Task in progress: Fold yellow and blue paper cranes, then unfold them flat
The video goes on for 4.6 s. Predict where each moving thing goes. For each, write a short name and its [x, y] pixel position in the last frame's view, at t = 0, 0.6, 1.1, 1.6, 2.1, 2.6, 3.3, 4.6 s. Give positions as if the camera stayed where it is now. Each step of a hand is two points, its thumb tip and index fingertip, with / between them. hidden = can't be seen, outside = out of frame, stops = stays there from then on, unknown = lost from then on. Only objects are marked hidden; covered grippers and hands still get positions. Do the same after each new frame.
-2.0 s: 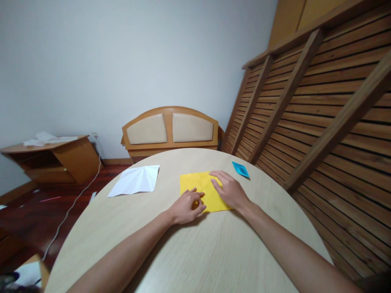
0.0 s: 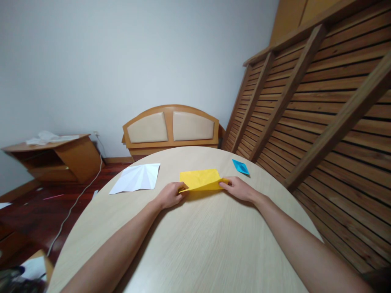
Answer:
yellow origami paper: [201, 181] [199, 183] [198, 184] [200, 181] [196, 175] [200, 182] [197, 195] [205, 189]
left hand: [188, 193]/[189, 191] [183, 182]/[178, 168] [194, 196]/[195, 191] [195, 190]/[194, 186] [192, 182]/[185, 169] [192, 179]/[192, 181] [187, 182]/[193, 182] [191, 183]/[188, 169]
right hand: [219, 185]/[215, 187] [219, 183]/[217, 173] [202, 198]/[199, 185] [207, 188]/[199, 186] [209, 178]/[203, 177] [208, 177]/[204, 174] [210, 185]/[202, 182] [209, 179]/[205, 178]

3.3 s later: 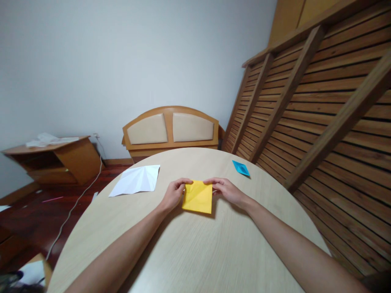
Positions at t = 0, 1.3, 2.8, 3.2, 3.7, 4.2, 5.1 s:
yellow origami paper: [198, 197] [206, 191] [205, 194] [203, 191] [195, 197] stops
left hand: [188, 184]/[193, 184] [192, 185]/[188, 171] [192, 185]/[193, 187] [192, 183]/[193, 183] stops
right hand: [211, 187]/[203, 184] [209, 181]/[206, 180] [210, 192]/[206, 184] [211, 186]/[210, 176] [211, 194]/[201, 190] [204, 203]/[197, 192] [208, 197]/[195, 191]

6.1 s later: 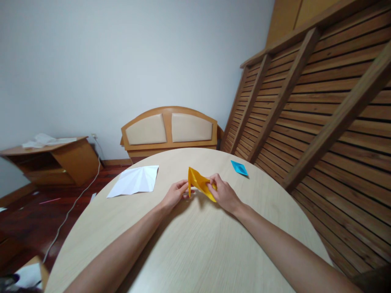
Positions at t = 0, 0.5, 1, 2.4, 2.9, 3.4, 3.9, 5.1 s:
yellow origami paper: [200, 184] [204, 182] [205, 183] [200, 181] [204, 187] [205, 194] [202, 194] [201, 200]
left hand: [193, 183]/[195, 183] [196, 186]/[194, 189] [195, 185]/[196, 188] [192, 184]/[193, 184] [193, 194]/[197, 188] [190, 196]/[199, 195] [197, 205]/[201, 200] [194, 197]/[195, 191]
right hand: [209, 184]/[209, 185] [208, 181]/[210, 177] [207, 184]/[206, 184] [205, 186]/[205, 188] [212, 198]/[210, 198] [211, 191]/[204, 187] [205, 208]/[200, 197] [206, 199]/[201, 195]

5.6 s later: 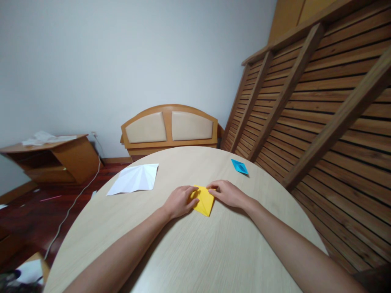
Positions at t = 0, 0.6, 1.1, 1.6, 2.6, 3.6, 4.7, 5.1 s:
left hand: [198, 200]/[199, 191] [199, 204]/[203, 194] [203, 209]/[205, 193] [200, 204]/[202, 193] [197, 193]/[194, 195] [196, 187]/[198, 194] [195, 197]/[198, 192] [197, 196]/[199, 195]
right hand: [209, 191]/[206, 190] [219, 201]/[204, 195] [210, 202]/[208, 202] [212, 204]/[208, 202] [209, 196]/[213, 200] [206, 191]/[205, 190] [200, 220]/[198, 200] [206, 213]/[199, 201]

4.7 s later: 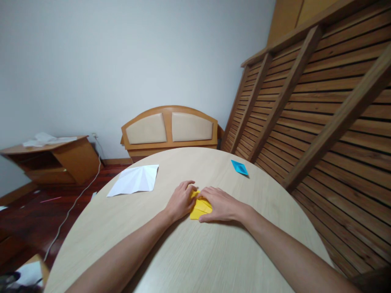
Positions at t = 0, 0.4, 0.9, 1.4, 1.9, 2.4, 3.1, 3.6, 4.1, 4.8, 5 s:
yellow origami paper: [200, 206] [201, 202] [201, 192] [201, 192] [203, 196] [203, 197] stops
left hand: [195, 198]/[198, 193] [197, 197]/[199, 196] [195, 201]/[196, 194] [190, 185]/[188, 181] [201, 204]/[199, 194] [200, 206]/[200, 195] [201, 212]/[197, 200] [199, 209]/[197, 202] [195, 204]/[195, 199] [189, 196]/[190, 193] [189, 194]/[189, 189]
right hand: [200, 221]/[198, 201] [206, 214]/[199, 202] [208, 188]/[206, 192] [208, 182]/[208, 176] [209, 197]/[208, 190] [216, 205]/[207, 194] [217, 206]/[206, 195] [217, 205]/[206, 199] [211, 197]/[207, 198] [207, 192]/[202, 190] [205, 191]/[201, 186]

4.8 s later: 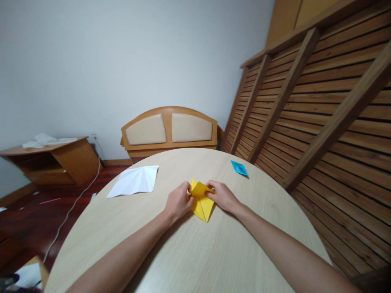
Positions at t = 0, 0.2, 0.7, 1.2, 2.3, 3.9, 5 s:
left hand: [189, 197]/[190, 193] [189, 195]/[189, 190] [194, 190]/[192, 194] [190, 193]/[190, 190] [198, 201]/[196, 200] [197, 199]/[199, 201] [196, 201]/[199, 198]
right hand: [206, 193]/[202, 191] [205, 192]/[201, 187] [203, 190]/[204, 191] [195, 201]/[197, 194] [202, 198]/[200, 198] [202, 200]/[199, 201] [205, 199]/[199, 195]

